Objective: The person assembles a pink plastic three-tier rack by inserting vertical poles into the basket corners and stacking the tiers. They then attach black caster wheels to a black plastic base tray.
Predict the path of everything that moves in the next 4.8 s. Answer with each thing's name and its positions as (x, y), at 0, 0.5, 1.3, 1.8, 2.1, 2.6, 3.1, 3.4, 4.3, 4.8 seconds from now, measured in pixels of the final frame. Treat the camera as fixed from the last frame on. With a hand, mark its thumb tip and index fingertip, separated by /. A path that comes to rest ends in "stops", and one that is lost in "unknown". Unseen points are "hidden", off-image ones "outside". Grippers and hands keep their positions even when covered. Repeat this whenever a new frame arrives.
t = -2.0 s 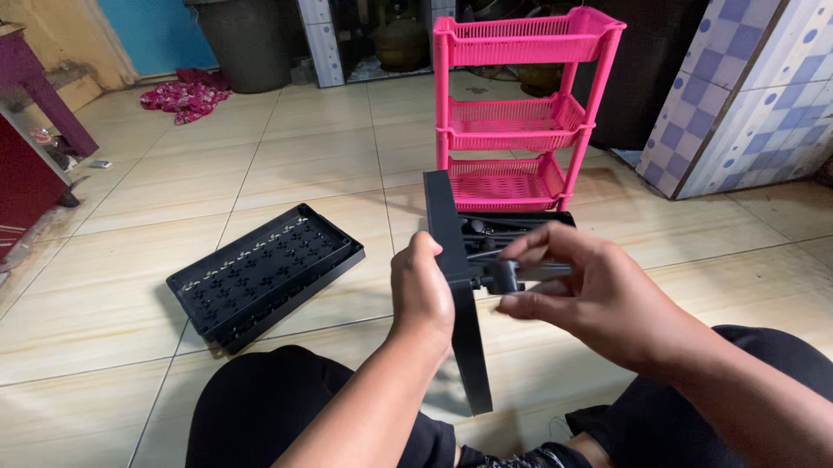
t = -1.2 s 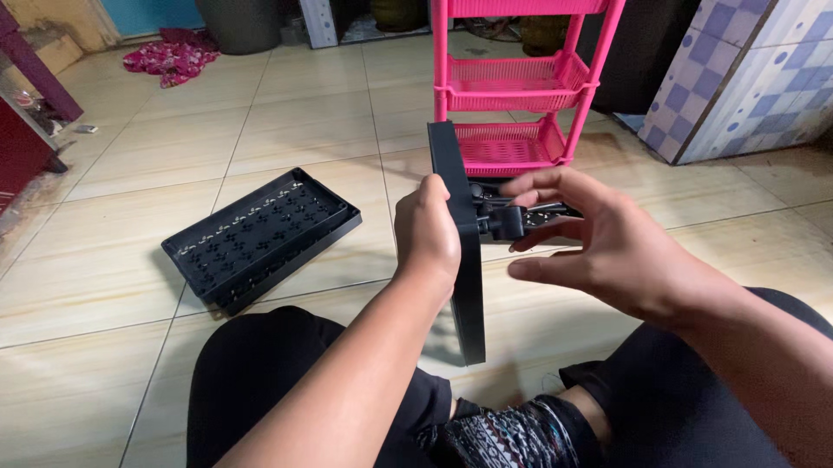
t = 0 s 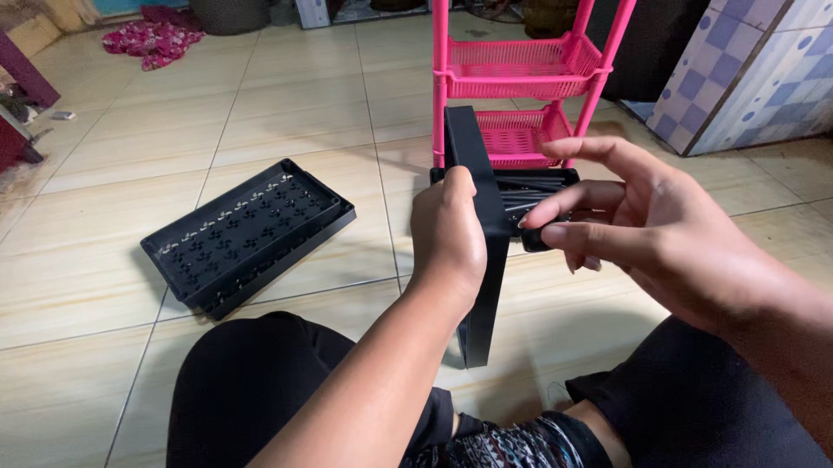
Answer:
black plastic base tray: (488, 234) (489, 233) (499, 237) (498, 237) (501, 236) (507, 234) (508, 238) (466, 231) (373, 189) (383, 183)
black caster wheel: (538, 234) (546, 234) (559, 231) (557, 232) (553, 238) (550, 255) (560, 249) (510, 252) (415, 185) (423, 178)
left hand: (461, 175)/(467, 214) (463, 174)/(472, 212) (474, 177)/(479, 221) (472, 176)/(478, 219) (475, 173)/(486, 215) (482, 173)/(494, 220) (487, 185)/(486, 220) (441, 172)/(451, 195) (339, 147)/(336, 175) (349, 137)/(353, 163)
right hand: (566, 241)/(549, 153) (577, 199)/(554, 190) (597, 177)/(572, 182) (616, 165)/(584, 168) (579, 262)/(561, 217) (582, 221)/(554, 234) (574, 236)/(541, 226) (545, 182)/(533, 196) (493, 227)/(502, 214) (489, 209)/(507, 203)

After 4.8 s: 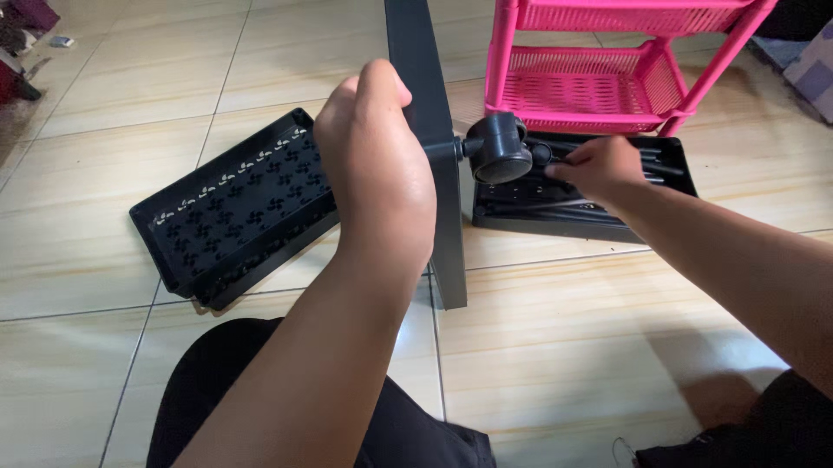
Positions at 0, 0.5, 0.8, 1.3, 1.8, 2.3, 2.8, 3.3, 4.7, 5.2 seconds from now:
black plastic base tray: (437, 153) (514, 126) (544, 143) (518, 266) (510, 300) (529, 305) (536, 305) (538, 307) (544, 303) (544, 300)
black caster wheel: (498, 148) (581, 208) (623, 278) (627, 384) (593, 440) (617, 450) (627, 457) (629, 461) (644, 454) (644, 451)
black caster wheel: (540, 156) (591, 37) (586, 31) (560, 144) (598, 99) (603, 109) (626, 98) (637, 109) (626, 116) (626, 114)
left hand: (391, 80)/(395, 121) (484, 106)/(489, 146) (535, 159)/(521, 196) (479, 50)/(475, 135) (485, 71)/(492, 167) (508, 71)/(509, 175) (518, 63)/(517, 167) (520, 65)/(521, 172) (528, 58)/(529, 167) (526, 60)/(526, 167)
right hand: (550, 173)/(572, 167) (625, 16)/(599, 30) (627, 2)/(599, 22) (610, 134)/(557, 146) (641, 140)/(607, 56) (676, 92)/(601, 95) (670, 103)/(608, 86) (633, 165)/(620, 89) (656, 183)/(632, 80) (668, 189)/(633, 74)

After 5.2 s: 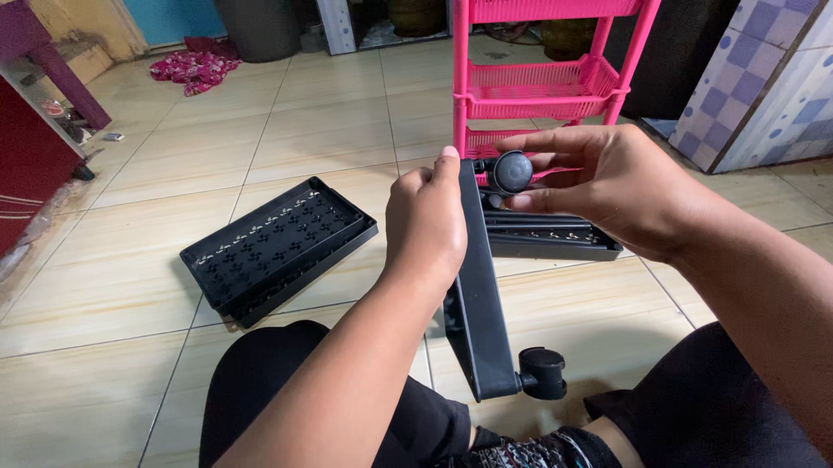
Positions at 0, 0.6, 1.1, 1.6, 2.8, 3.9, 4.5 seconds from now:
black caster wheel: (512, 173) (505, 156) (510, 156) (509, 173) (507, 150) (512, 150) (515, 148)
right hand: (522, 206)/(503, 152) (516, 172)/(507, 142) (529, 189)/(516, 142) (511, 179)/(512, 184) (534, 159)/(513, 133) (532, 178)/(523, 137) (526, 136)/(517, 124)

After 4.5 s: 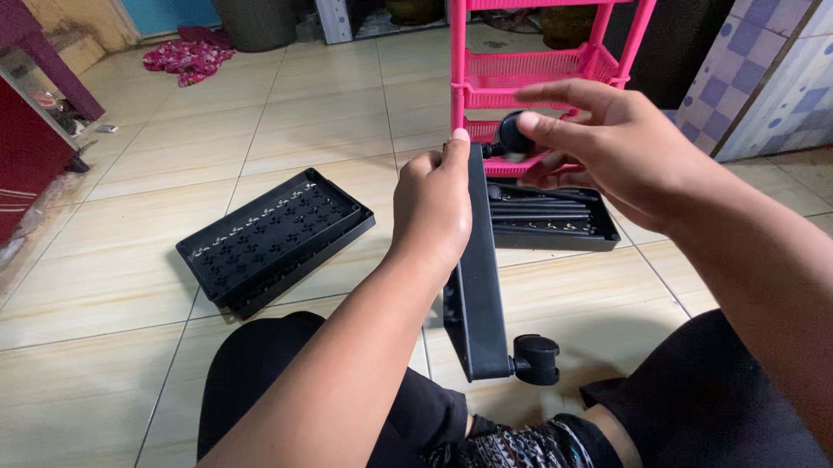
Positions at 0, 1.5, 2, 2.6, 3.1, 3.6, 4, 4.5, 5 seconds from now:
black plastic base tray: (476, 266) (479, 262) (485, 264) (482, 263) (483, 262) (484, 261) (487, 241) (489, 128) (492, 179)
black caster wheel: (535, 359) (547, 346) (545, 359) (546, 351) (545, 349) (548, 349) (517, 324) hidden hidden
black caster wheel: (517, 135) (510, 153) (520, 144) (515, 154) (513, 153) (514, 154) (529, 166) (576, 260) (544, 316)
left hand: (459, 130)/(462, 193) (453, 126)/(462, 185) (469, 126)/(471, 187) (458, 127)/(469, 185) (461, 126)/(471, 183) (466, 126)/(475, 182) (491, 145)/(488, 178) (537, 266)/(522, 252) (523, 327)/(508, 300)
right hand: (528, 122)/(520, 110) (528, 178)/(509, 129) (532, 106)/(522, 116) (530, 165)/(515, 137) (523, 168)/(510, 138) (521, 168)/(510, 139) (539, 92)/(509, 129) (519, 133)/(513, 129) (510, 216)/(526, 200)

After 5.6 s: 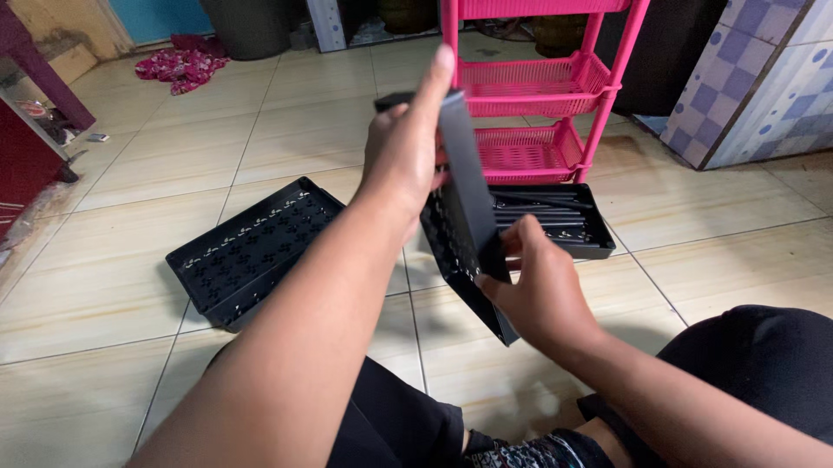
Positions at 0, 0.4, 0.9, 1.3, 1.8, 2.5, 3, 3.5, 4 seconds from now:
black plastic base tray: (462, 214) (432, 225) (410, 213) (421, 199) (425, 199) (433, 211) (436, 232) stops
black caster wheel: (508, 324) (486, 325) (452, 304) (443, 282) (446, 281) (470, 313) (471, 339) stops
black caster wheel: hidden (480, 206) (480, 206) (480, 206) (489, 198) (502, 134) (485, 158) (475, 165) (466, 180)
left hand: (440, 68)/(448, 133) (420, 131)/(424, 151) (403, 131)/(410, 151) (411, 124)/(425, 146) (418, 124)/(427, 148) (430, 136)/(421, 174) (436, 168)/(429, 205) (436, 178)/(437, 207) (436, 179)/(431, 213)
right hand: (482, 279)/(506, 247) (467, 298)/(470, 257) (502, 224)/(506, 224) (494, 221)/(507, 216) (487, 212)/(504, 213) (520, 127)/(505, 115) (490, 171)/(472, 143) (487, 192)/(466, 153) (482, 180)/(465, 176)

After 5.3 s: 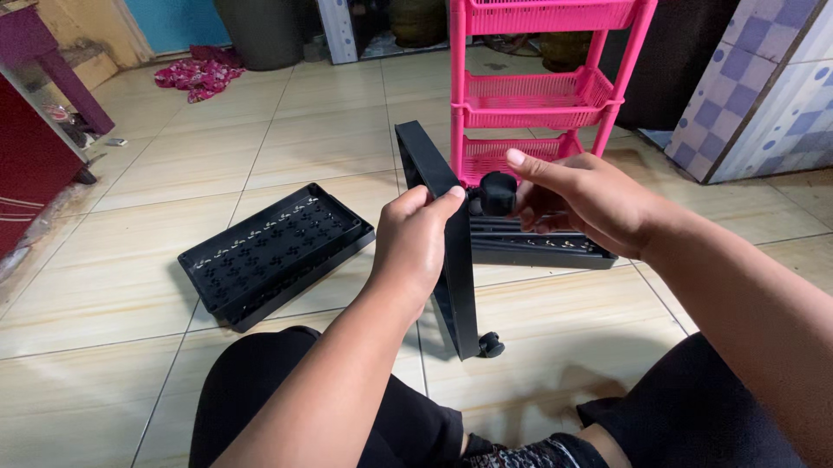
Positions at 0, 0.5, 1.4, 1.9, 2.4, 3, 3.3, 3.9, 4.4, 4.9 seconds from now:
black plastic base tray: (453, 243) (453, 243) (451, 240) (452, 240) (453, 239) (438, 241) (434, 242) (428, 241) (397, 237) (382, 234)
black caster wheel: (491, 344) (491, 344) (489, 342) (491, 343) (491, 342) (489, 345) (488, 347) (481, 346) (446, 351) (430, 349)
black caster wheel: (497, 194) (493, 196) (495, 193) (489, 185) (489, 184) (474, 194) (472, 205) (479, 234) (446, 242) (430, 244)
left hand: (458, 190)/(461, 215) (455, 190)/(464, 208) (455, 190)/(463, 208) (455, 189)/(463, 210) (457, 190)/(460, 215) (408, 154)/(418, 178) (401, 158)/(410, 174) (396, 154)/(403, 174) (382, 143)/(397, 162) (374, 133)/(394, 145)
right hand: (515, 157)/(522, 210) (512, 177)/(492, 176) (502, 217)/(482, 173) (504, 194)/(486, 179) (501, 194)/(481, 178) (485, 208)/(466, 189) (480, 219)/(458, 203) (500, 214)/(469, 193) (497, 220)/(499, 217) (480, 232)/(488, 221)

